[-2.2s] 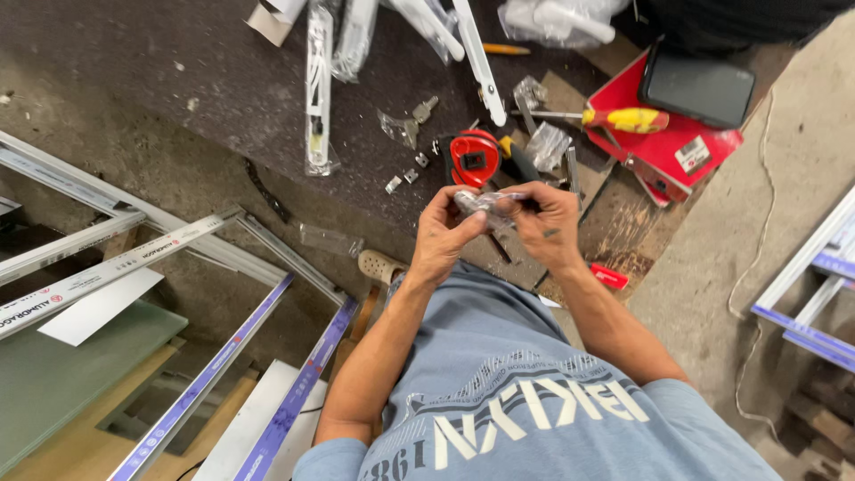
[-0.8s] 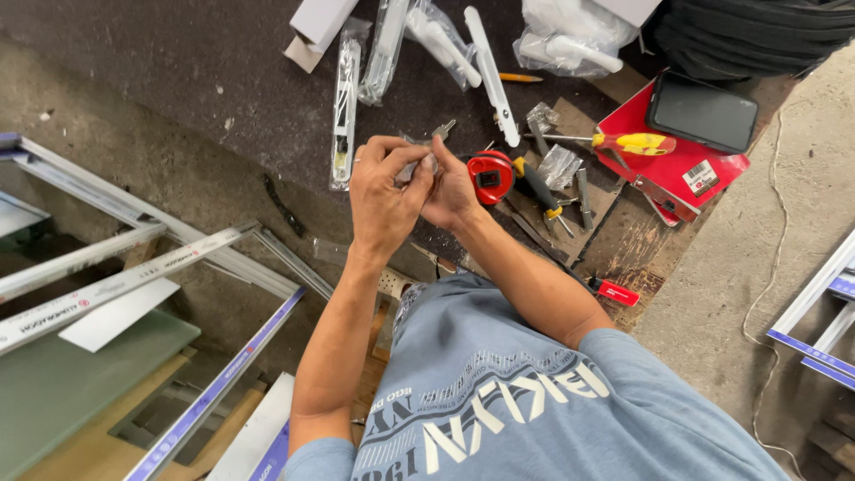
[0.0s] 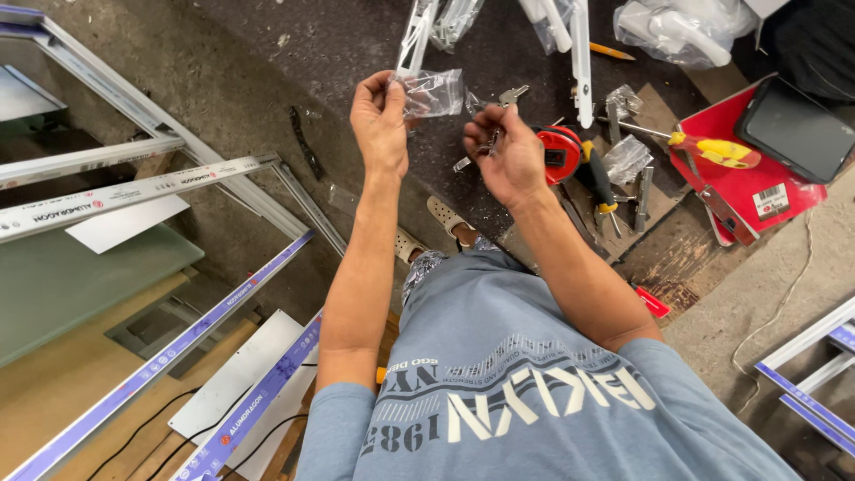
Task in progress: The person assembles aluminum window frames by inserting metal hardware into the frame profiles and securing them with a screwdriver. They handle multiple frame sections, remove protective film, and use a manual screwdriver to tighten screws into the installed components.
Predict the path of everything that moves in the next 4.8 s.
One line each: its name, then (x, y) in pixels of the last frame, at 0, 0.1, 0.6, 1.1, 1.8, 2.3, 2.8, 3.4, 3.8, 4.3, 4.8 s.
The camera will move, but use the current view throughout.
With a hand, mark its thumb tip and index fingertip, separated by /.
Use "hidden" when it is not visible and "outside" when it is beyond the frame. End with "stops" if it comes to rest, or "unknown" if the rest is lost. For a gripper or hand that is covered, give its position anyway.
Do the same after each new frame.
small clear plastic hardware bag: (430, 94) (427, 89) (430, 85) (440, 79) (450, 62) stops
yellow and red screwdriver: (695, 146) (695, 146) (695, 146) (695, 146) (695, 146) (695, 146) (695, 146) (695, 146) (695, 146) (752, 173) (547, 231)
small metal latch plate with holes: (489, 143) (493, 138) (489, 136) (464, 147) (463, 149) (473, 173) (485, 197) (489, 201) (486, 192) (484, 181) (454, 186)
short gray metal bar: (470, 159) (473, 158) (477, 132) (481, 124) stops
left hand: (395, 83)/(395, 77) (395, 89)/(387, 77) (393, 95)/(392, 83) (408, 89)/(404, 74) (416, 131)/(408, 115) (457, 140)/(454, 132) (470, 199)/(473, 188) (488, 211)/(489, 200) (508, 189)/(506, 181) (474, 179)/(482, 175) (445, 190)/(450, 183)
right hand: (517, 107)/(489, 112) (516, 105)/(496, 106) (542, 104)/(503, 98) (525, 112)/(500, 96) (467, 153)/(472, 145) (477, 155)/(477, 147) (493, 203)/(494, 183) (532, 240)/(534, 231) (716, 191)/(729, 168) (767, 198)/(784, 168) (532, 239)/(519, 208)

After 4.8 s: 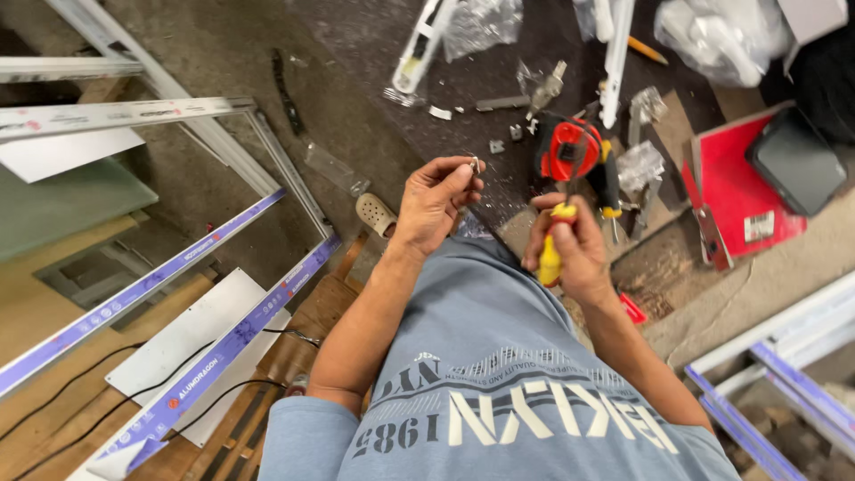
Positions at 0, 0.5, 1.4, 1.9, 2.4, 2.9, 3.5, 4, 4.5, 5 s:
yellow and red screwdriver: (558, 227) (488, 221) (497, 210) (525, 226) (628, 199) (356, 294) (150, 425) (115, 443) outside outside
small metal latch plate with holes: (474, 167) (425, 132) (472, 147) (519, 150) (403, 148) (137, 406) outside outside outside outside
small silver screw: hidden hidden (468, 153) (519, 153) (836, 21) (227, 296) outside outside outside outside
left hand: (463, 170)/(470, 163) (408, 148)/(415, 133) (457, 154)/(463, 142) (507, 160)/(516, 145) (400, 163)/(385, 139) (143, 405)/(133, 401) outside outside outside outside
right hand: (549, 235)/(539, 201) (484, 246)/(475, 198) (495, 220)/(504, 159) (520, 204)/(530, 154) (727, 117)/(830, 35) (275, 315)/(227, 288) outside outside outside outside

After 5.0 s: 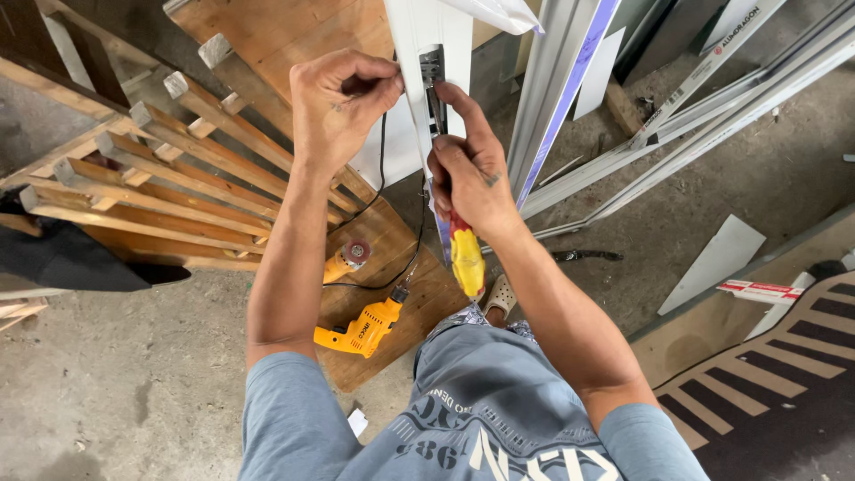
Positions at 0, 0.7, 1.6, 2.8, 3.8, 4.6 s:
yellow and red screwdriver: (457, 220) (432, 214) (452, 220) (468, 204) (476, 186) (468, 189)
small silver screw: (436, 83) (433, 76) (430, 75) (431, 71) hidden (420, 56)
left hand: (400, 76)/(395, 68) (407, 97)/(399, 69) (432, 85)/(379, 52) (450, 97)/(390, 60) (448, 78)/(456, 77) (436, 75)/(401, 29)
right hand: (441, 146)/(441, 88) (428, 143)/(446, 80) (443, 132)/(440, 81) (461, 116)/(450, 107) (462, 266)/(491, 196) (473, 252)/(456, 223)

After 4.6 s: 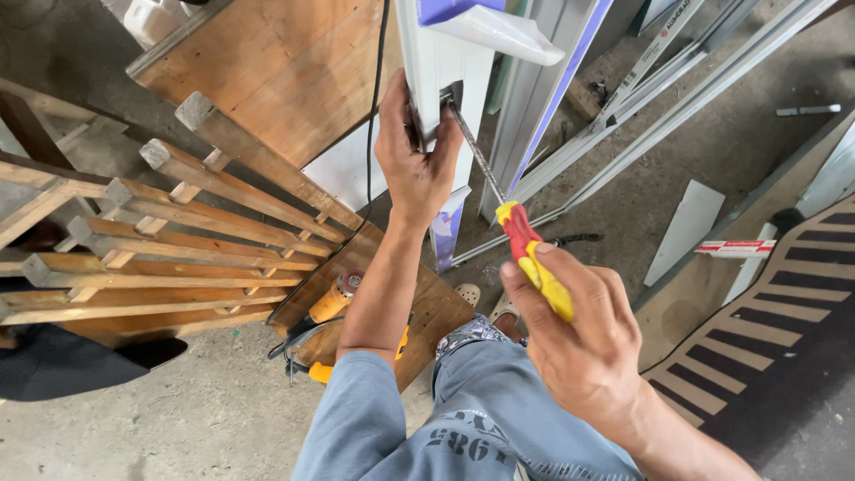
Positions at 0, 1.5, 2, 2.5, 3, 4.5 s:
yellow and red screwdriver: (517, 230) (540, 216) (536, 222) stops
left hand: (447, 111)/(409, 70) (446, 115)/(411, 72) (446, 139)/(401, 94) (495, 180)/(508, 171) (511, 195)/(507, 155) (445, 116)/(412, 77)
right hand: (532, 293)/(515, 269) (554, 265)/(590, 235) (547, 272)/(553, 233) (541, 299)/(588, 239) (575, 293)/(603, 226) (531, 274)/(544, 222)

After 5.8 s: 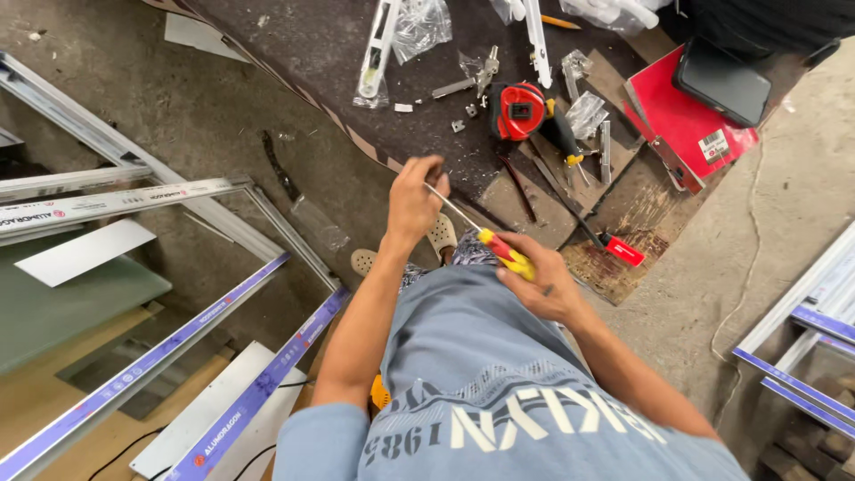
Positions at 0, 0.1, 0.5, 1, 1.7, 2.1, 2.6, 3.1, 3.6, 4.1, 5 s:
yellow and red screwdriver: (497, 246) (561, 270) (643, 340) (588, 275) (295, 341) (97, 375) outside outside outside outside outside
small silver screw: hidden hidden hidden (510, 191) (235, 313) (61, 329) outside outside outside outside outside
left hand: (444, 178)/(439, 161) (508, 154)/(505, 136) (614, 151)/(616, 141) (499, 187)/(502, 176) (222, 316)/(228, 308) (48, 338)/(52, 325) outside outside outside outside outside
right hand: (500, 273)/(500, 236) (559, 296)/(567, 263) (628, 364)/(650, 337) (589, 304)/(595, 263) (316, 355)/(289, 326) (128, 387)/(82, 366) outside outside outside outside outside

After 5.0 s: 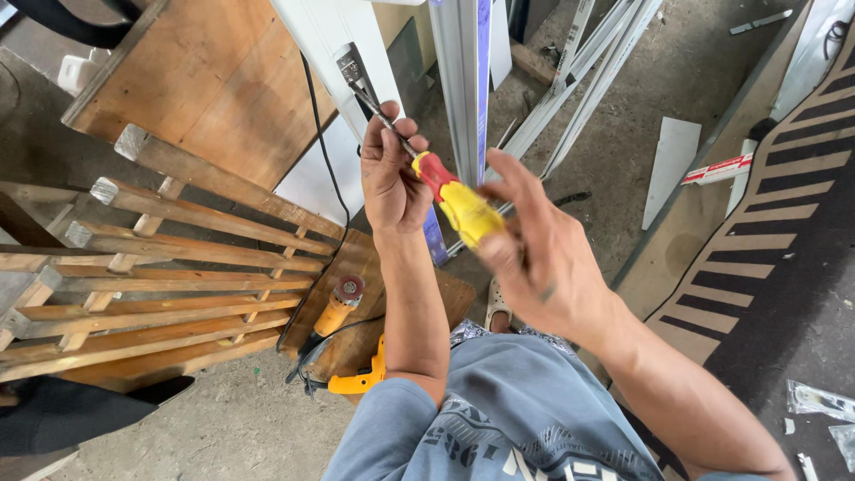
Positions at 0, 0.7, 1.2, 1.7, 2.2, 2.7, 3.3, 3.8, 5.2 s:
yellow and red screwdriver: (436, 176) (444, 175) (436, 176) (429, 173) (429, 174) (475, 234) (558, 338) (555, 376) (606, 412)
white slotted aluminum window frame with purple film: (362, 114) (362, 114) (362, 114) (362, 114) (362, 114) (351, 152) (326, 116) (330, 91) (392, 153)
small metal latch plate with holes: (350, 69) (350, 69) (350, 69) (350, 69) (350, 69) (356, 64) hidden hidden (326, 46)
left hand: (384, 132)/(391, 109) (390, 110)/(396, 110) (367, 102)/(304, 70) (361, 84)/(341, 70) (358, 84)/(335, 71) (365, 90)/(325, 61) (371, 101)/(334, 54) (362, 110)/(329, 84) (398, 222)/(373, 206)
right hand: (479, 232)/(496, 153) (460, 235)/(467, 183) (446, 233)/(441, 170) (458, 231)/(427, 154) (450, 249)/(428, 154) (492, 277)/(481, 214) (548, 343)/(558, 322) (523, 354)/(530, 333) (604, 430)/(607, 408)

